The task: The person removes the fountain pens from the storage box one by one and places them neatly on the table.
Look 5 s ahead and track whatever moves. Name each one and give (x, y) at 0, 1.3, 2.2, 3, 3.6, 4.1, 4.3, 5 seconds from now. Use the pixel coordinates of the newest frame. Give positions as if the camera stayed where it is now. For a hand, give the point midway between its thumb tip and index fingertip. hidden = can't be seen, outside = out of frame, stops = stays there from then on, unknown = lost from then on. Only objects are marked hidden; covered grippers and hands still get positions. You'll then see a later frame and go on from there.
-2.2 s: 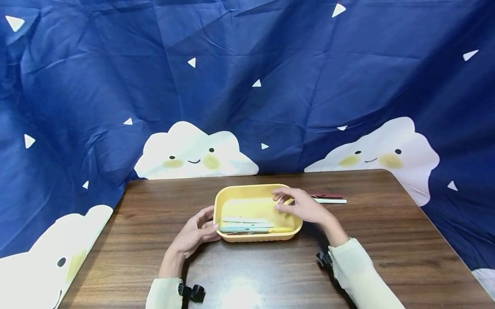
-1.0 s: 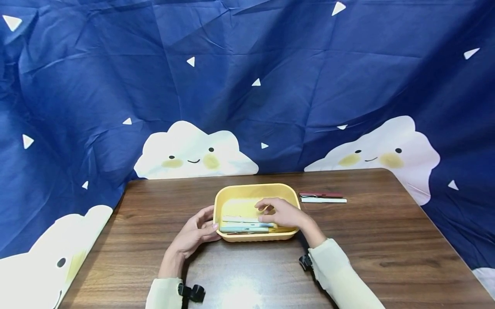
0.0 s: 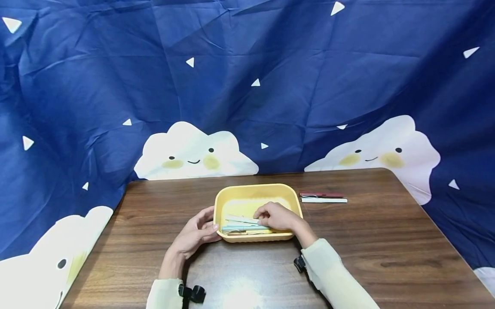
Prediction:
cream-white fountain pen: (247, 220) (250, 217) (252, 213) (255, 207) (257, 206) (263, 203) (264, 203) (271, 201)
right hand: (263, 221) (265, 218) (267, 212) (273, 209) (278, 207) (281, 205) (283, 204) (290, 203)

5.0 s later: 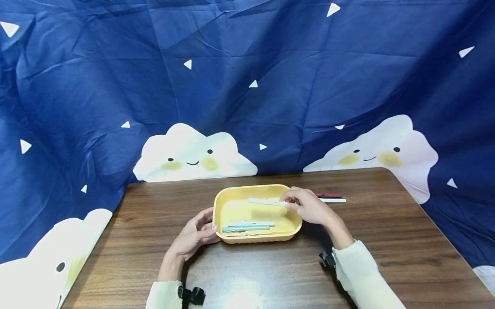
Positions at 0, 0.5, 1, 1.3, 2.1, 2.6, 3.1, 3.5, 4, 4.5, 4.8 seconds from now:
cream-white fountain pen: (270, 202) (278, 201) (286, 202) (289, 203) (295, 204) (303, 205) (311, 205) (317, 204) (323, 205) (327, 207) (326, 208)
right hand: (289, 203) (296, 203) (304, 205) (307, 206) (313, 207) (322, 208) (329, 208) (335, 207) (342, 208) stops

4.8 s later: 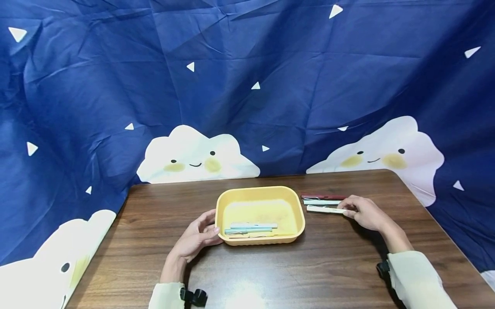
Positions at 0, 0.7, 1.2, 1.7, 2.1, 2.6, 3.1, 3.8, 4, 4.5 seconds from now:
right hand: (346, 211) (344, 210) (344, 210) (344, 210) (346, 208) (342, 201) (334, 195) (321, 193) (316, 193) (307, 193)

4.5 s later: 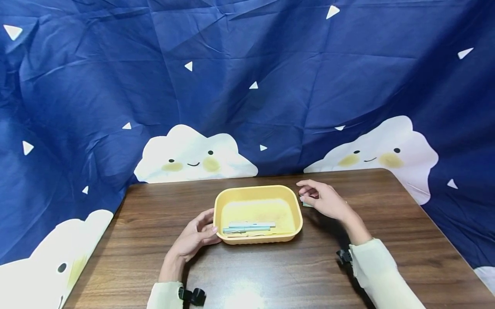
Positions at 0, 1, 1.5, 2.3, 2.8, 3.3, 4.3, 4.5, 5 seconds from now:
right hand: (305, 192) (293, 192) (283, 198) (274, 204) (268, 212) (264, 224) (267, 223) (266, 221) (267, 218)

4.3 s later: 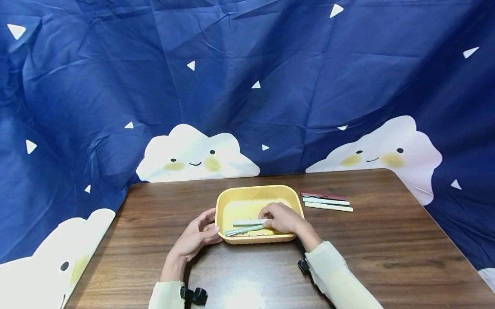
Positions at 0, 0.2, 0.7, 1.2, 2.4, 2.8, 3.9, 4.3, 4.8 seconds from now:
pale blue fountain pen: (255, 221) (255, 221) (257, 217) (258, 212) (271, 207) (274, 206) (295, 204) (301, 203) (305, 204)
right hand: (269, 223) (268, 221) (269, 218) (272, 214) (284, 209) (290, 208) (307, 207) (314, 207) (318, 208)

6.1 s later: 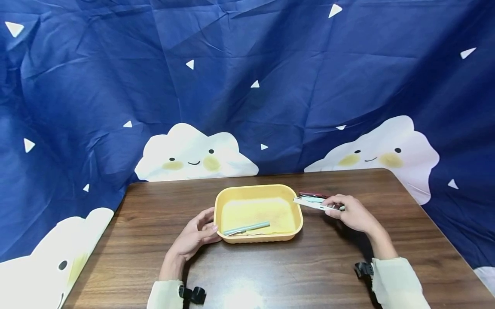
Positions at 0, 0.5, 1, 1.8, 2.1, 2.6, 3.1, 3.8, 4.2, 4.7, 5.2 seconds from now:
pale blue fountain pen: (318, 205) (325, 209) stops
right hand: (330, 209) (337, 212) (339, 211) (340, 209) (340, 210) (340, 211) (342, 211) (344, 208) (342, 201) (336, 199) (328, 197)

